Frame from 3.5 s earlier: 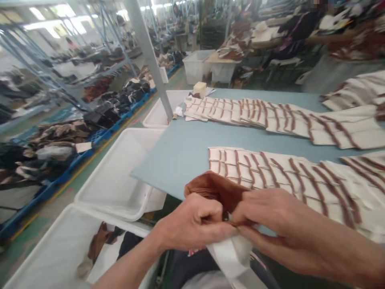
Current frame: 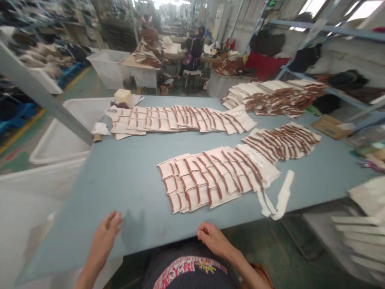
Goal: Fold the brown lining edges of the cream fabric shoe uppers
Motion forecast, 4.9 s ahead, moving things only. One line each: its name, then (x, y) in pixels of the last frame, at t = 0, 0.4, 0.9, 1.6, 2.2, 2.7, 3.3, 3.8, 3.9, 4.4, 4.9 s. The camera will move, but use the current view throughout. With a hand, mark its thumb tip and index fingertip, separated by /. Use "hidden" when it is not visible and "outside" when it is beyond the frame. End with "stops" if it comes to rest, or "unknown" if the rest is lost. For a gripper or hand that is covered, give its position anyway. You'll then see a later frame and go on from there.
cream shoe upper with brown lining: (168, 189) (174, 183) (182, 178) (152, 197) (171, 230) (213, 233) (232, 269) outside outside outside outside
left hand: (117, 211)/(117, 211) (173, 192)/(170, 195) (179, 185)/(175, 191) (145, 200)/(145, 211) (152, 212)/(155, 205) (189, 223)/(193, 217) (213, 255)/(221, 264) (221, 279)/outside (219, 282)/outside (219, 271)/outside (216, 261)/(215, 282)
right hand: (195, 230)/(198, 233) (223, 218)/(222, 217) (215, 202)/(213, 204) (201, 212)/(200, 216) (184, 218)/(184, 223) (222, 223)/(217, 226) (222, 248)/(231, 250) (229, 282)/(232, 268) (221, 280)/(231, 273) (226, 264)/(225, 270) (221, 256)/(224, 261)

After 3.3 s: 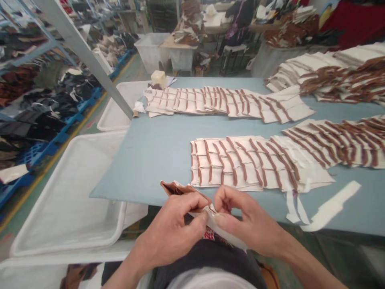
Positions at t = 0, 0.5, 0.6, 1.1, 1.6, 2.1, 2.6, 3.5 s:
cream shoe upper with brown lining: (208, 217) (212, 259) (211, 262) (204, 253) (214, 244) (208, 232) (194, 219) (188, 201)
left hand: (204, 216)/(210, 225) (203, 232)/(206, 244) (201, 233)/(204, 245) (204, 226)/(196, 239) (202, 216)/(199, 233) (201, 214)/(193, 229) (192, 204)/(185, 220) (185, 184)/(178, 206)
right hand: (212, 211)/(223, 218) (206, 231)/(218, 231) (202, 231)/(217, 234) (213, 225)/(212, 230) (211, 218)/(212, 223) (200, 204)/(197, 212) (197, 193)/(203, 206) (186, 184)/(191, 187)

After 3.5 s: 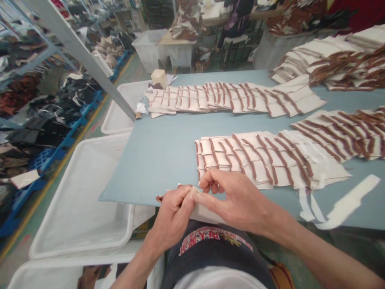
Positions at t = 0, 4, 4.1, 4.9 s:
cream shoe upper with brown lining: (203, 210) (285, 182) (278, 182) (249, 203)
white fabric strip: (316, 209) (331, 192) (342, 180) (257, 177)
left hand: (197, 190)/(191, 212) (285, 171)/(267, 179) (275, 168)/(260, 172) (254, 176)/(247, 190)
right hand: (198, 189)/(203, 192) (328, 172)/(325, 174) (336, 169)/(327, 173) (267, 167)/(253, 168)

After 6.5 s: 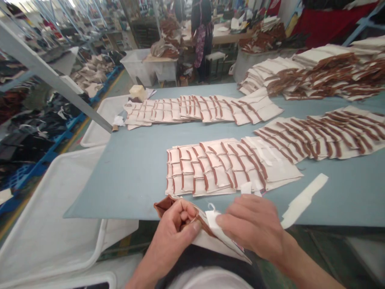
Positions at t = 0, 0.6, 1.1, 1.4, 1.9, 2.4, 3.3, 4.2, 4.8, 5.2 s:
cream shoe upper with brown lining: (203, 232) (186, 220) (188, 217) (195, 215) (196, 212) (193, 211) (188, 200) (195, 215) (198, 224) (204, 222)
white fabric strip: (215, 220) (204, 234) (210, 204) (211, 206) (208, 202) (204, 198) (209, 198) (207, 218) (212, 232) (220, 236)
left hand: (203, 220)/(191, 222) (182, 213)/(187, 228) (185, 200)/(195, 217) (193, 203)/(207, 211) (196, 198)/(209, 203) (191, 195)/(202, 200) (194, 197)/(199, 204) (189, 198)/(189, 206) (190, 201)/(202, 207) (190, 208)/(203, 212)
right hand: (223, 218)/(215, 226) (207, 231)/(207, 244) (205, 200)/(212, 214) (212, 201)/(216, 218) (208, 194)/(207, 204) (202, 191)/(203, 198) (203, 192)/(207, 200) (193, 190)/(211, 199) (202, 196)/(217, 199) (211, 201)/(222, 211)

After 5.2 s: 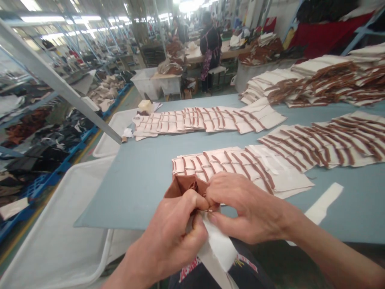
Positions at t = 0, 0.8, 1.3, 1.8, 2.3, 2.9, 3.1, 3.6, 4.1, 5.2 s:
cream shoe upper with brown lining: (206, 229) (220, 232) (209, 237) (215, 243) (216, 252) (210, 244) (211, 233) (205, 240) (203, 248) (207, 256)
white fabric strip: (220, 243) (233, 261) (220, 277) (220, 282) outside (175, 251) (189, 250) (186, 266) (185, 280) (192, 286)
left hand: (193, 215)/(205, 220) (206, 227)/(221, 229) (209, 232)/(194, 243) (224, 235)/(195, 251) (188, 237)/(173, 254) (203, 204)/(205, 213) (204, 208)/(212, 213) (200, 216)/(203, 225) (201, 227)/(196, 236) (205, 232)/(196, 238)
right hand: (212, 209)/(222, 219) (229, 222)/(230, 227) (225, 237)/(225, 245) (221, 235)/(228, 247) (241, 235)/(237, 230) (218, 208)/(229, 217) (221, 202)/(226, 207) (219, 213)/(220, 213) (212, 221)/(217, 224) (211, 224)/(214, 231)

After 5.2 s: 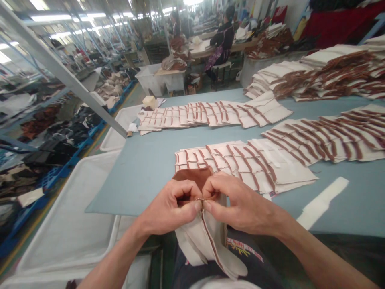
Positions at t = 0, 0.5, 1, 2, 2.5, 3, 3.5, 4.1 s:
cream shoe upper with brown lining: (203, 225) (215, 219) (218, 214) (201, 213) (196, 214) (196, 211) (194, 200) (216, 206)
white fabric strip: (189, 247) (201, 242) (203, 233) (185, 234) (183, 236) (184, 228) hidden hidden
left hand: (202, 205)/(194, 211) (200, 199)/(206, 205) (210, 195)/(213, 198) (202, 198)/(193, 209) (194, 202)/(193, 209) (213, 202)/(184, 203) (177, 164)/(161, 179) (219, 198)/(203, 187)
right hand: (209, 200)/(211, 205) (221, 198)/(224, 201) (227, 196)/(228, 198) (212, 199)/(216, 205) (205, 202)/(213, 205) (206, 197)/(211, 196) (215, 184)/(226, 189) (213, 179)/(224, 186)

